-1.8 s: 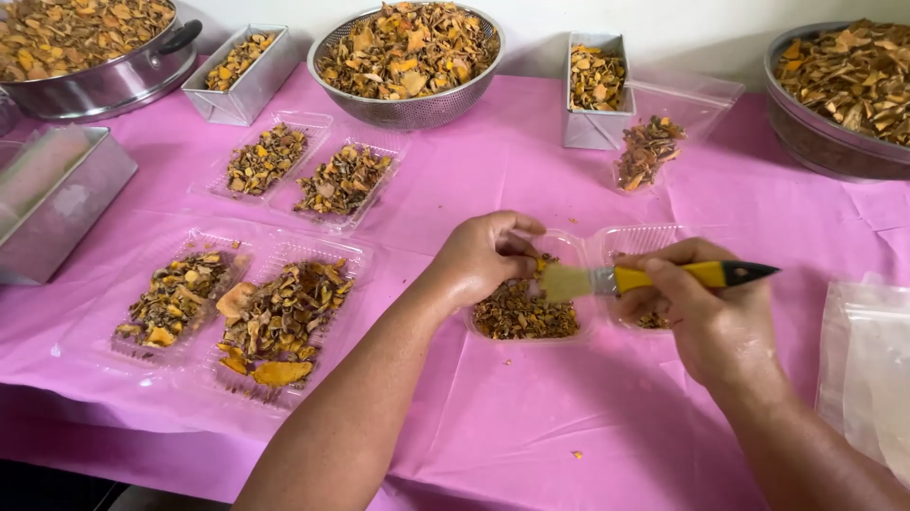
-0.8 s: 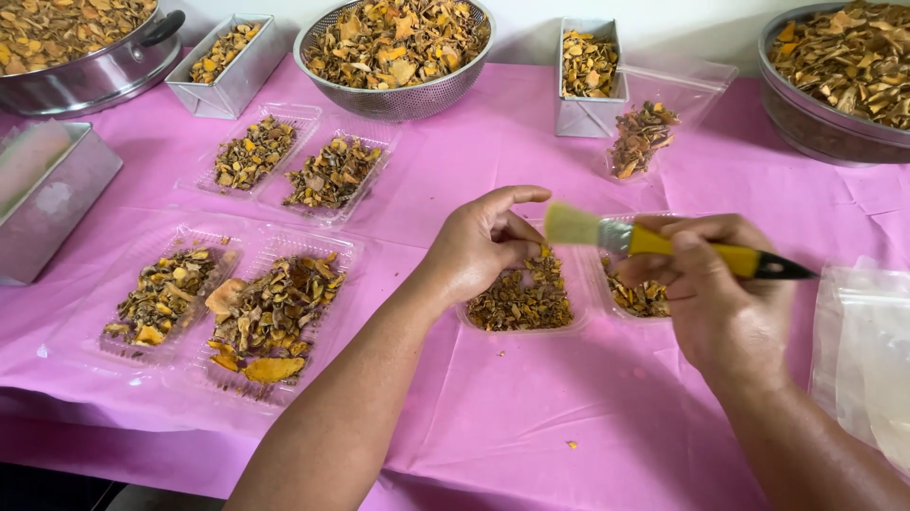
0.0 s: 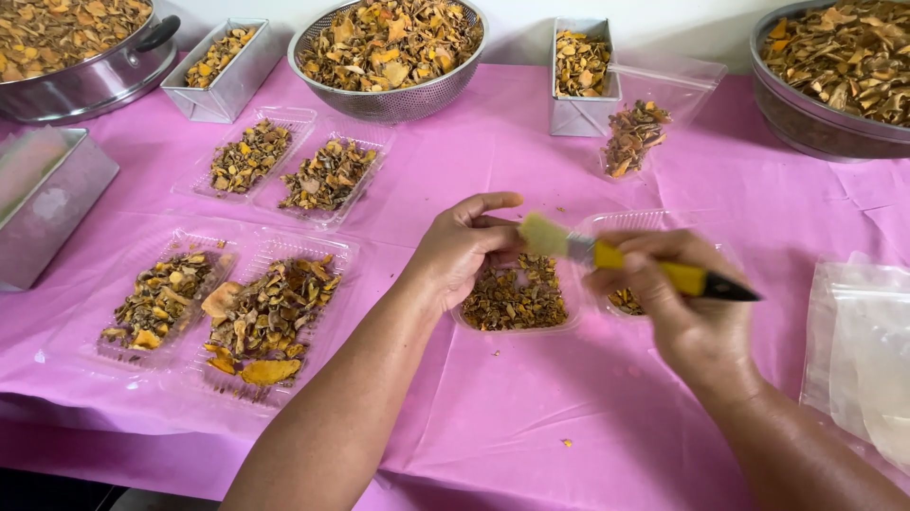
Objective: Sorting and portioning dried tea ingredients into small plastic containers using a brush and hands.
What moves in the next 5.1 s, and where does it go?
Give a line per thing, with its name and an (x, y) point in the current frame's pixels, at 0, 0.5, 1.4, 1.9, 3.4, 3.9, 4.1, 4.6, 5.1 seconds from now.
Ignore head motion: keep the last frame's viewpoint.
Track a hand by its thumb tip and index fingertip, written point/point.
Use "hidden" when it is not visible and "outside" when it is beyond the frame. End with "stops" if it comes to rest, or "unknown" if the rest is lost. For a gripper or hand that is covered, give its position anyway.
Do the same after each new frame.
yellow-handled paintbrush: (637, 264) (635, 283) (774, 203) (757, 205) (725, 221) (713, 226) (721, 224) (711, 229) (703, 232)
left hand: (523, 236)/(520, 204) (519, 224)/(509, 202) (631, 262)/(661, 271) (666, 260)/(641, 262) (511, 266)/(516, 284) (480, 277)/(502, 281) (514, 316)/(518, 301) (495, 278)/(526, 290) (484, 311)/(502, 279)
right hand: (630, 261)/(625, 260) (623, 272)/(617, 272) (777, 181)/(769, 191) (760, 187)/(744, 196) (717, 202)/(708, 210) (703, 210)/(696, 219) (710, 208)/(706, 217) (699, 210)/(688, 218) (692, 213)/(686, 221)

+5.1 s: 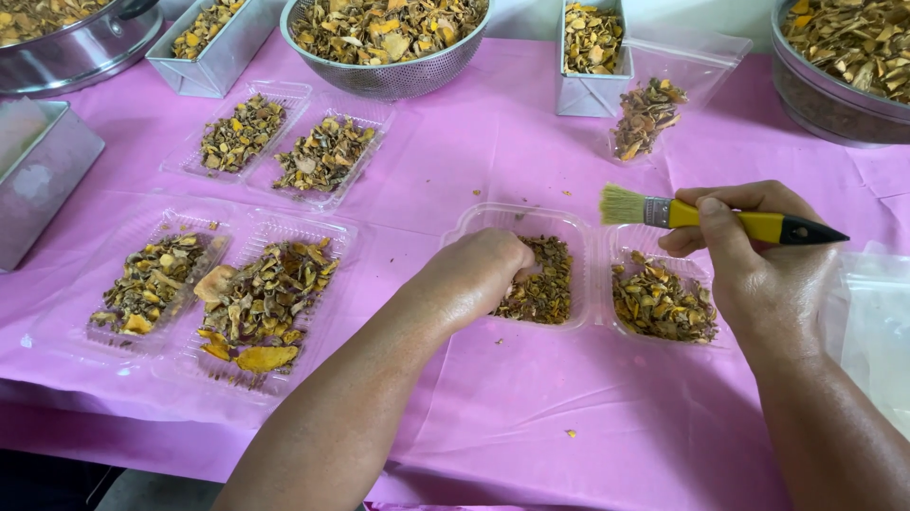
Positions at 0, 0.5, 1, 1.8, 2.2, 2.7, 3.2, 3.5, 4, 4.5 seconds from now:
yellow-handled paintbrush: (719, 220) (672, 239) (667, 245) (683, 239) (656, 252) (679, 243) (684, 222) (679, 239) (645, 261) (684, 245)
small dried tea piece: hidden (537, 251) (530, 237) (536, 234) (530, 244) (540, 235) (540, 199) (532, 193) (537, 201) (543, 207)
left hand: (485, 299)/(504, 267) (517, 256)/(537, 252) (516, 240)/(531, 219) (530, 239)/(536, 213) (518, 244)/(555, 200) (529, 240)/(553, 184) (531, 206)/(527, 174) (526, 197)/(513, 176) (532, 203)/(515, 189) (544, 207)/(523, 190)
right hand: (709, 200)/(701, 209) (671, 223)/(664, 233) (661, 230)/(660, 242) (680, 222)/(678, 232) (648, 240)/(640, 243) (667, 226)/(660, 234) (691, 215)/(689, 220) (684, 232)/(675, 229) (633, 248)/(619, 248) (682, 233)/(669, 231)

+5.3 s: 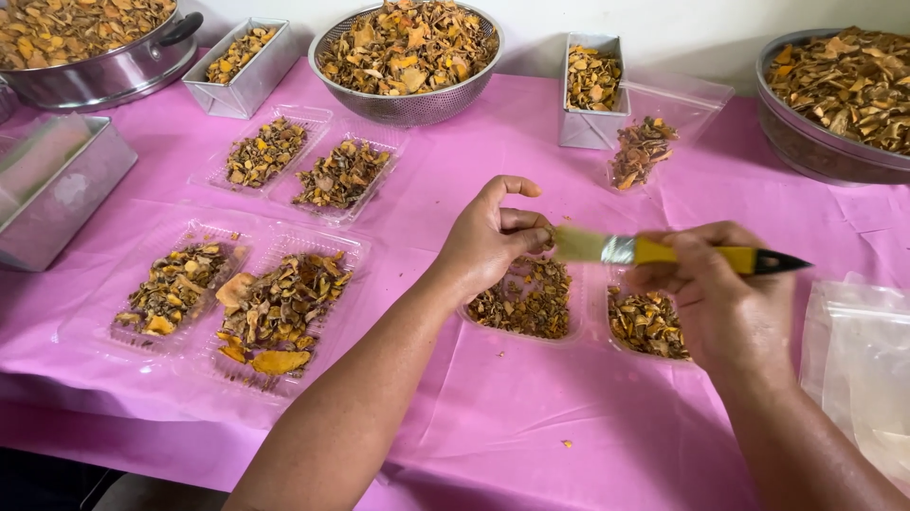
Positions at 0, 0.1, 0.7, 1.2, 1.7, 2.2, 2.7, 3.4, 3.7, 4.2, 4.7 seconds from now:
yellow-handled paintbrush: (680, 254) (667, 272) (659, 266) (796, 217) (801, 217) (777, 222) (757, 225) (746, 230) stops
small dried tea piece: (550, 236) (548, 234) (541, 224) (596, 262) hidden hidden hidden hidden hidden hidden hidden
left hand: (547, 234)/(538, 200) (543, 232)/(536, 198) (534, 229)/(524, 201) (592, 265)/(598, 246) (698, 290)/(670, 293) (537, 281)/(554, 292) (527, 301)/(539, 304) (560, 319)/(558, 297) (531, 311)/(569, 332) (497, 328)/(530, 322) (521, 298)/(538, 306)
right hand: (674, 245)/(673, 252) (660, 251)/(662, 267) (649, 256)/(649, 263) (795, 196)/(792, 206) (802, 195)/(783, 202) (779, 202)/(774, 211) (759, 206)/(750, 216) (742, 210)/(737, 222) stops

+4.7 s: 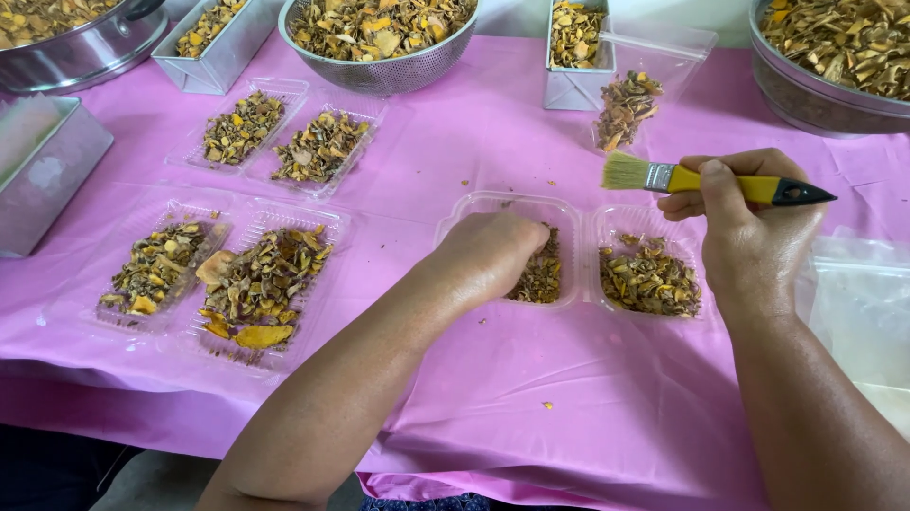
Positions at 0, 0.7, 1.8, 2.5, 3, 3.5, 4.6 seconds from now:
yellow-handled paintbrush: (717, 182) (712, 187) (623, 232) (622, 234) (621, 251) (625, 233) (632, 228)
small dried tea piece: hidden hidden (515, 233) (518, 218) (524, 222) (521, 216) (526, 210)
left hand: (498, 264)/(515, 271) (497, 286)/(508, 278) (492, 239)/(515, 172) (514, 221)/(492, 170) (527, 216)/(499, 180) (521, 210)/(499, 178) (525, 214)/(495, 168)
right hand: (714, 162)/(707, 176) (707, 164)/(703, 178) (611, 216)/(603, 217) (612, 226)/(608, 228) (606, 230)/(594, 232) (608, 219)/(604, 215) (621, 218)/(621, 220)

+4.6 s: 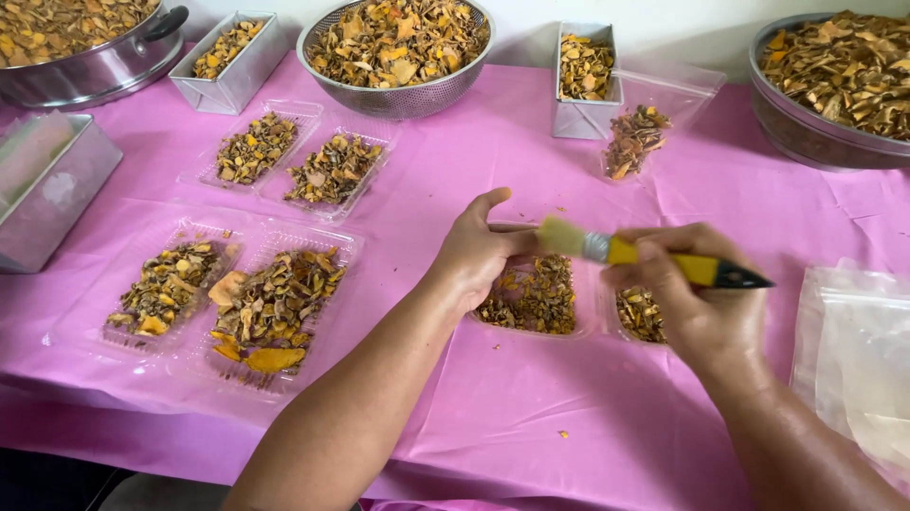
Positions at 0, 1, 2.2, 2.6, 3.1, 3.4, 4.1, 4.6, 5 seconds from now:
yellow-handled paintbrush: (654, 258) (765, 213) (752, 213) (746, 217) (735, 221) (736, 221) (730, 223) (728, 224) (722, 226)
small dried tea piece: (542, 236) (583, 252) hidden hidden hidden hidden hidden hidden hidden
left hand: (542, 240)/(510, 194) (585, 255)/(581, 219) (532, 270)/(552, 283) (519, 274)/(540, 281) (521, 258)/(518, 273) (495, 278)/(541, 279) (483, 298)/(503, 308) (486, 297)/(499, 301) (528, 266)/(528, 268)
right hand: (643, 249)/(642, 250) (761, 188)/(754, 200) (752, 194)/(743, 205) (744, 197)/(731, 211) (731, 202)/(723, 215) (730, 202)/(724, 215) (727, 203)/(720, 216) (725, 205)/(718, 216) (716, 206)/(711, 219)

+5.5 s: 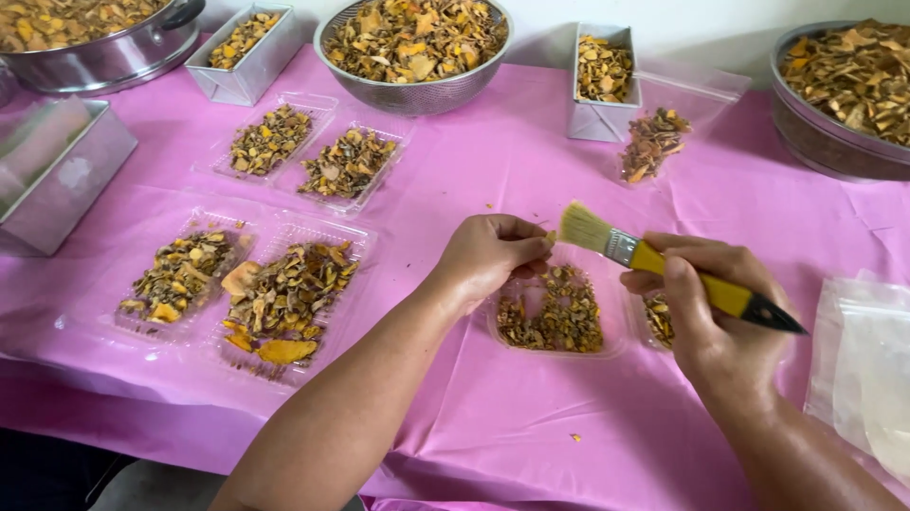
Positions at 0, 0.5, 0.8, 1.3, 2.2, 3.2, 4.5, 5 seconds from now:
yellow-handled paintbrush: (678, 274) (667, 279) (662, 274) (708, 263) (807, 210) (782, 216) (759, 222) (765, 222)
small dried tea piece: (550, 237) (551, 246) (546, 244) (551, 237) (597, 255) hidden hidden hidden
left hand: (552, 243)/(549, 247) (555, 251)/(554, 251) (550, 252)/(550, 249) (549, 245)/(552, 241) (593, 263)/(596, 257) (649, 315)/(628, 287) (470, 294)/(492, 310) (500, 321)/(526, 321)
right hand: (672, 257)/(659, 252) (651, 258)/(636, 259) (644, 254)/(631, 255) (698, 246)/(689, 254) (800, 189)/(791, 199) (770, 195)/(763, 206) (751, 201)/(746, 215) (757, 201)/(754, 214)

